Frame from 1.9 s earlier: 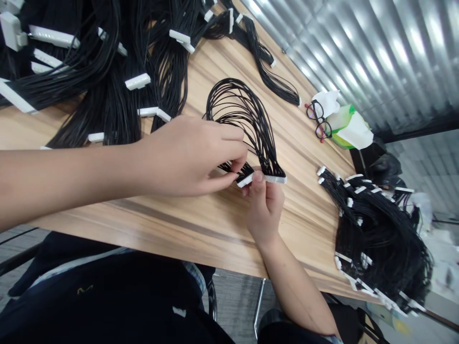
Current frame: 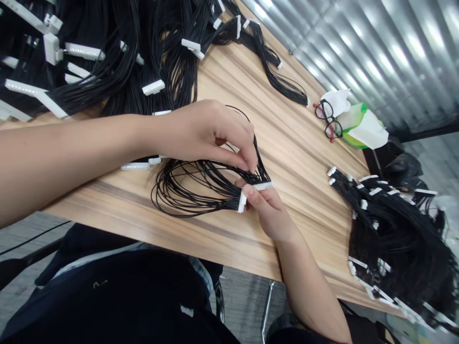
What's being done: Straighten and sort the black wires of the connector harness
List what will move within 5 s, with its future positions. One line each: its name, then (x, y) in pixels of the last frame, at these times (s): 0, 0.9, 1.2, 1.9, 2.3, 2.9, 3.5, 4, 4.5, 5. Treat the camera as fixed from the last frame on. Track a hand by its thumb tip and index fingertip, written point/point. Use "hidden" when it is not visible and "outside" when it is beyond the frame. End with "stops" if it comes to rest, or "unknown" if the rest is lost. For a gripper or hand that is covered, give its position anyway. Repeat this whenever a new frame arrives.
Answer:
black wire harness with white connectors: (215, 177) (208, 179) (210, 182) (208, 180) (203, 186) (205, 185) (255, 157) (265, 135) stops
left hand: (249, 164)/(253, 174) (242, 166)/(245, 177) (244, 171)/(250, 177) (246, 165)/(253, 170) (252, 179)/(255, 188) (247, 169)/(251, 174) (251, 145)/(256, 145) (247, 154)/(240, 165) (251, 153)/(240, 166) (249, 163)/(239, 162)
right hand: (245, 184)/(242, 209) (237, 184)/(240, 209) (239, 183)/(241, 207) (240, 180)/(245, 207) (240, 183)/(242, 205) (237, 181)/(242, 209) (269, 163)/(259, 182) (275, 168)/(260, 184) (269, 168)/(257, 189) (264, 167)/(254, 185)

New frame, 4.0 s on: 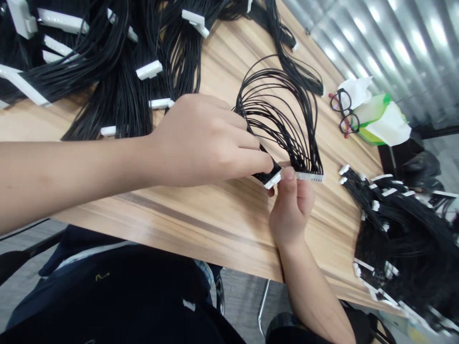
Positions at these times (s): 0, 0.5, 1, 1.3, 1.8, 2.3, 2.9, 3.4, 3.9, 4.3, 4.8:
black wire harness with white connectors: (280, 129) (279, 128) (276, 126) (273, 127) (265, 131) (224, 178) (226, 187) (282, 128) (280, 127) (274, 127) (276, 128)
left hand: (258, 151)/(248, 163) (263, 151)/(248, 164) (258, 161)/(246, 159) (263, 219)/(228, 202) (251, 154)/(248, 158) (269, 165)/(271, 172) (265, 168)/(265, 177) (270, 161)/(258, 166) (273, 157)/(248, 167) (261, 163)/(256, 169) (271, 155)/(244, 166)
right hand: (288, 168)/(269, 184) (281, 167)/(265, 189) (274, 166)/(262, 185) (297, 157)/(281, 177) (273, 167)/(257, 186) (261, 180)/(253, 207) (252, 179)/(247, 204) (293, 168)/(269, 182) (288, 171)/(264, 188) (279, 172)/(261, 190) (285, 173)/(265, 194)

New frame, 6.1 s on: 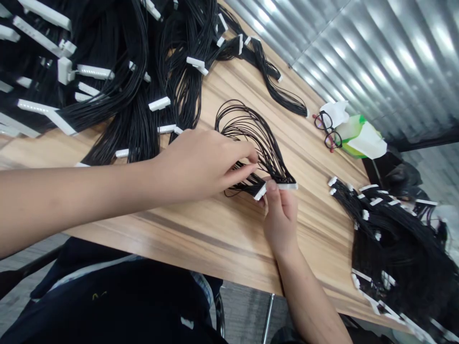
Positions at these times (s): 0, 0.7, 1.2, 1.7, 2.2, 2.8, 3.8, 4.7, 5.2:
black wire harness with white connectors: (258, 143) (230, 179) (259, 157) (251, 160) (226, 185) (220, 192) (265, 146) (262, 143) (254, 140)
left hand: (251, 166)/(247, 165) (257, 147)/(249, 152) (246, 160)/(257, 146) (250, 165)/(235, 164) (253, 162)/(252, 168) (256, 177)/(256, 183) (253, 169)/(244, 171) (257, 173)/(249, 175) (254, 177)/(242, 173)
right hand: (271, 180)/(258, 191) (260, 190)/(248, 212) (275, 172)/(266, 188) (262, 178)/(254, 199) (254, 192)/(249, 217) (251, 194)/(248, 218) (274, 179)/(260, 193) (268, 183)/(255, 198) (265, 181)/(253, 196)

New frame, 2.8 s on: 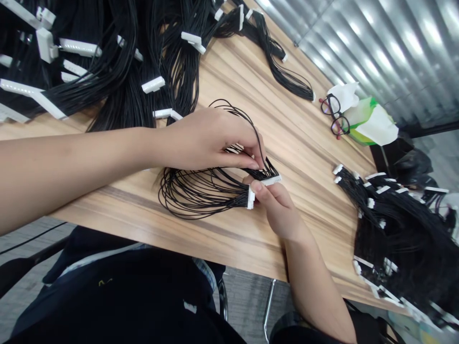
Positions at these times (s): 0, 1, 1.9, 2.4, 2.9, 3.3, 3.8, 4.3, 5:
black wire harness with white connectors: (219, 179) (266, 128) (263, 125) (255, 123) (257, 118) (230, 166) (215, 185) (272, 143) (260, 133)
left hand: (257, 162)/(256, 169) (254, 153)/(244, 157) (257, 157)/(249, 161) (254, 163)/(242, 159) (258, 151)/(253, 152) (260, 134)/(260, 141) (262, 167)/(261, 177) unknown
right hand: (252, 180)/(248, 205) (276, 163)/(261, 180) (269, 168)/(256, 185) (266, 166)/(254, 184) (277, 162)/(265, 175) (257, 182)/(245, 201) (251, 187)/(243, 212) (280, 162)/(264, 178) (273, 168)/(258, 185)

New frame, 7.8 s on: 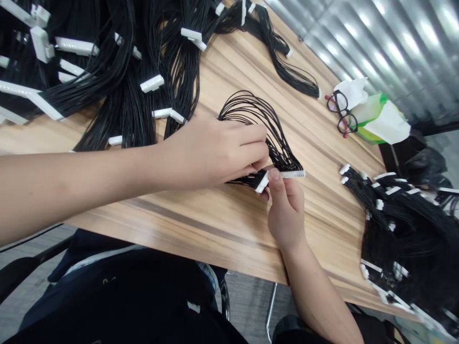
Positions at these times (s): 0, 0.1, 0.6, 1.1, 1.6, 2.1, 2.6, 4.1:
black wire harness with white connectors: (267, 136) (269, 135) (265, 133) (264, 146) (231, 172) (266, 149) (263, 140) (311, 126)
left hand: (260, 159)/(253, 163) (259, 157)/(254, 162) (259, 165)/(243, 164) (258, 142)/(248, 148) (263, 146)/(257, 152) (275, 151)/(262, 143) (246, 151)/(237, 161) unknown
right hand: (273, 169)/(258, 186) (274, 169)/(259, 185) (270, 171)/(259, 194) (283, 158)/(272, 175) (258, 179)/(248, 204) (285, 166)/(265, 183) (276, 171)/(259, 190) (361, 159)/(305, 181)

